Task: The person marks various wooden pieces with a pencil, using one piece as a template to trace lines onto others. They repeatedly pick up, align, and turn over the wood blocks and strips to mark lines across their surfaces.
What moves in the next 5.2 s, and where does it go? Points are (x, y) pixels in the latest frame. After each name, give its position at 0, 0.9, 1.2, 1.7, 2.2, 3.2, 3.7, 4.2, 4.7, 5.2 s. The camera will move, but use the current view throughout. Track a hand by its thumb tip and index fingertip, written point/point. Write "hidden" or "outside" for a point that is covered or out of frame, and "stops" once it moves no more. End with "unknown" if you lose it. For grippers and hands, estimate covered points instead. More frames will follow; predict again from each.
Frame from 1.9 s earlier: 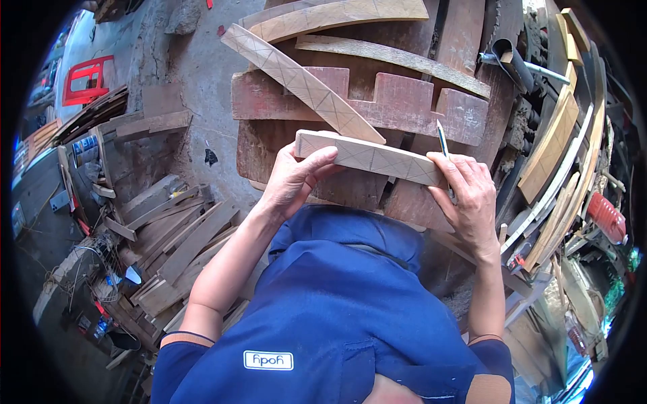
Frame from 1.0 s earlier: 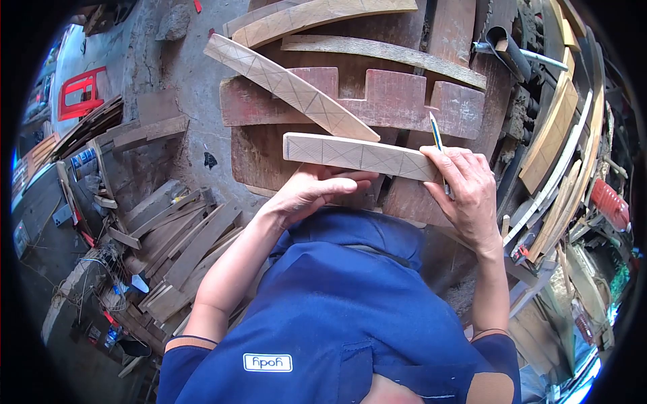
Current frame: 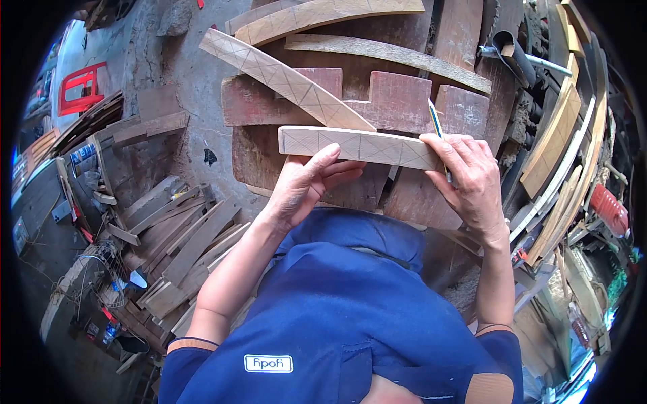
yellow and blue pencil: (439, 132) (438, 124) (438, 123) (437, 122) (437, 122) (357, 115) (366, 118) (372, 122) (397, 126) (435, 129)
left hand: (332, 146)/(341, 136) (323, 142)/(327, 129) stops

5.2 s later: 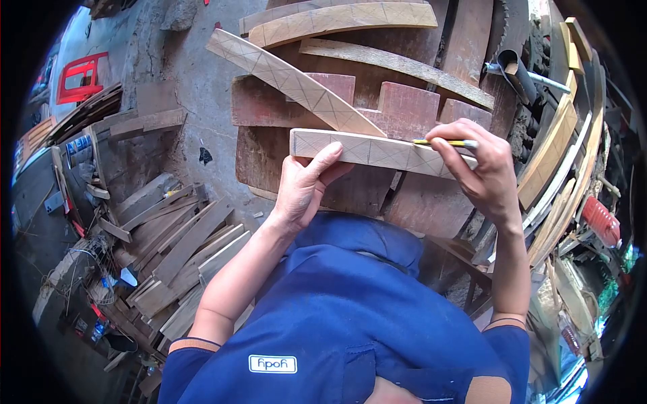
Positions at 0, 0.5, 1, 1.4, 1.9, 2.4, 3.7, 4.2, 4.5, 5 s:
thin wooden template strip with pencil lines: (388, 154) (386, 154) (454, 157) (393, 167) (385, 144) (384, 140) stops
yellow and blue pencil: (445, 142) (448, 157) (478, 211) (438, 193) (434, 164) (435, 157) (438, 153) (450, 149) (451, 132) (408, 111)
curved wooden piece with zigzag marks: (296, 84) (296, 84) (299, 94) (299, 100) stops
left hand: (335, 147)/(338, 136) (327, 155)/(339, 150) (330, 124)/(342, 92) (323, 139)/(324, 121) (376, 147)/(381, 143) (379, 134)/(380, 133) (381, 128)/(384, 131) (382, 131)/(384, 131) (384, 130)/(385, 129) (382, 130)/(384, 123)
right hand: (436, 144)/(433, 137) (435, 187)/(436, 157) (447, 216)/(473, 198) (409, 213)/(432, 188) (409, 190)/(427, 159) (412, 188)/(428, 154) (415, 185)/(431, 149) (424, 177)/(442, 141) (449, 135)/(438, 116) (404, 109)/(396, 100)

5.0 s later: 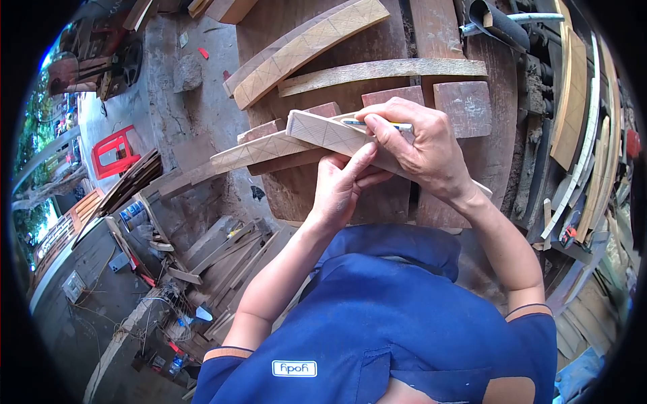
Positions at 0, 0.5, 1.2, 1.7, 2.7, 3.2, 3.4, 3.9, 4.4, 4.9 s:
thin wooden template strip with pencil lines: (380, 150) (380, 151) (380, 151) (379, 151) (395, 196) (397, 189) (398, 190) (406, 192) (410, 194) (415, 199)
yellow and blue pencil: (376, 124) (376, 122) (403, 134) (450, 147) (438, 186) (441, 184) (442, 189) (443, 183) stops
curved wooden piece with zigzag marks: (292, 141) (292, 141) (292, 141) (292, 141) (296, 136) (295, 136) (298, 136) (315, 127) stops
left hand: (368, 147)/(376, 135) (368, 147)/(376, 136) (369, 148)/(378, 138) (370, 147)/(381, 142) (271, 166)/(261, 143) (277, 166)/(266, 139) (279, 166)/(269, 140) (281, 162)/(271, 137) (280, 162)/(271, 137) (285, 161)/(274, 137)
right hand: (369, 125)/(363, 116) (366, 126)/(366, 118) (394, 129)/(392, 129) (441, 161)/(434, 146) (432, 218)/(430, 196) (433, 211)/(435, 188) (433, 212)/(435, 190) (433, 210)/(437, 189) (434, 209)/(438, 190) (436, 210)/(440, 193)

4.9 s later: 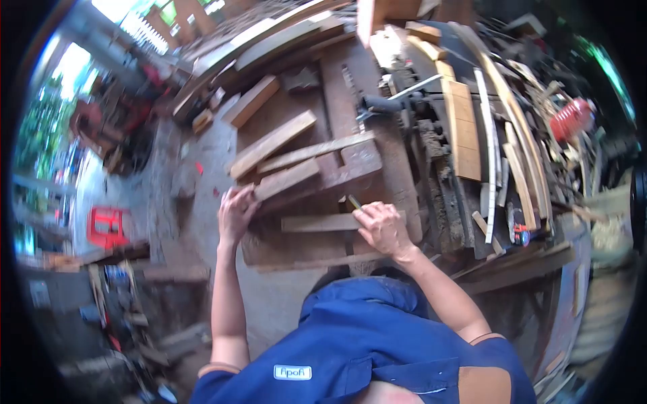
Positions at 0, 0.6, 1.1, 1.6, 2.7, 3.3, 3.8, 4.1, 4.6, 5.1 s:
thin wooden template strip with pencil lines: (342, 222) (349, 224) (333, 222) (335, 214) (336, 212) (334, 213) (334, 210) (337, 208) (367, 208) (367, 208)
yellow and blue pencil: (358, 206) (369, 200) (352, 201) (357, 196) (362, 196) (360, 192) (361, 193) (361, 194) (368, 186) (362, 186)
curved wooden piece with zigzag marks: (275, 185) (293, 186) (292, 176) (301, 172) (316, 185) (292, 155) (278, 139) (276, 138) (273, 123) (322, 158)
pair of curved marked wooden pieces: (271, 142) (271, 142) (271, 142) (271, 142) (271, 142) (271, 142) (271, 142) (278, 138) (281, 125) (302, 149)
left hand: (258, 204)/(253, 187) (283, 202)/(276, 185) (272, 174)/(288, 181) (288, 168)/(293, 180) (288, 204)/(291, 178) (266, 174)/(265, 157) (257, 160)/(253, 140) (253, 163)/(252, 143) (262, 153)/(274, 152) (286, 166)/(316, 170)
right hand: (361, 230)/(358, 213) (378, 227)/(365, 210) (359, 225)/(347, 208) (362, 219)/(351, 199) (363, 217)/(353, 198) (363, 217)/(353, 197) (362, 216)/(354, 196) (362, 217)/(354, 197) (357, 202)/(358, 187) (370, 193)/(371, 197)

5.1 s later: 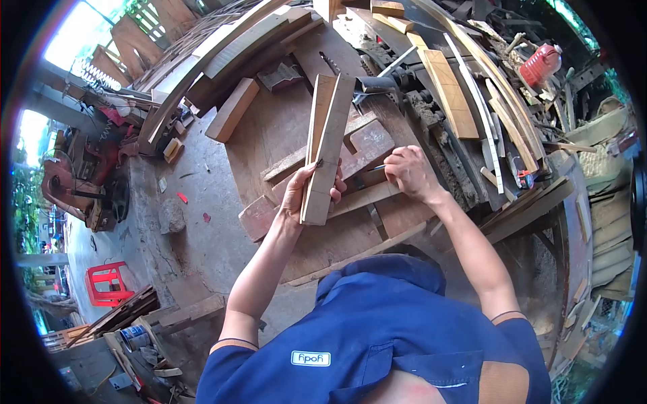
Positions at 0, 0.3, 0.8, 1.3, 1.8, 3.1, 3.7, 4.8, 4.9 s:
curved wooden piece with zigzag marks: (330, 149) (336, 157) (346, 169) (311, 188) (473, 139) (497, 117) stops
pair of curved marked wooden pieces: (315, 143) (321, 148) (374, 167) (332, 179) (487, 136) (512, 117) stops
left hand: (308, 164)/(339, 161) (315, 177)/(343, 172) (350, 223)/(349, 199) (352, 234)/(348, 213) (425, 203)/(419, 181) (473, 185)/(466, 174) (462, 189)/(456, 180) (435, 190)/(431, 185) (434, 189)/(431, 185)
right hand: (392, 173)/(392, 176) (392, 167)/(391, 165) (353, 210)/(354, 181) (336, 227)/(339, 185) (476, 151)/(483, 137) (530, 122)/(532, 118) (526, 129)/(529, 125) (466, 117)/(473, 100) (454, 127)/(469, 98)

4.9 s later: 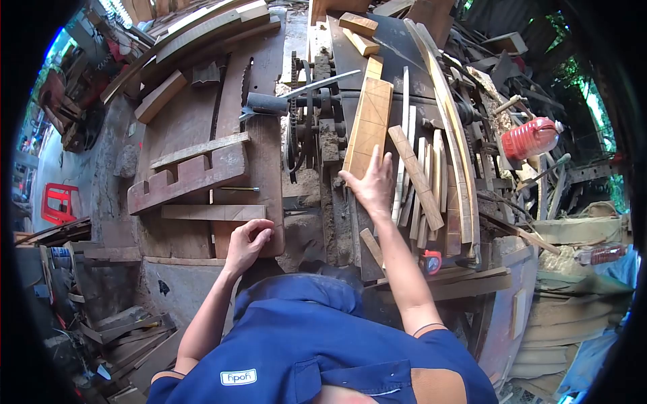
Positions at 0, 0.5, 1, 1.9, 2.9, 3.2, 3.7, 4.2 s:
thin wooden template strip with pencil lines: (213, 212) (213, 212) (213, 212) (213, 212) (213, 212) (208, 214) (175, 230) (158, 214)
yellow and blue pencil: (239, 188) (239, 188) (239, 188) (239, 188) (236, 191) (248, 192) (202, 212) (177, 216)
wide orange-brown marked board: (369, 133) (403, 131) (252, 164) (168, 204) (170, 184) stops
left hand: (270, 231)/(272, 226) (266, 229)/(272, 228) (217, 192)/(237, 183) (158, 217)/(161, 209) (179, 220)/(175, 208) (202, 227)/(197, 208) (168, 243)/(161, 223) (123, 213)/(115, 201)
right hand: (344, 172)/(383, 144) (410, 169)/(401, 157) (301, 246)/(293, 190) (228, 224)/(221, 196) (244, 193)/(244, 189) (255, 203)/(244, 194) (209, 243)/(201, 220) (177, 242)/(178, 223)

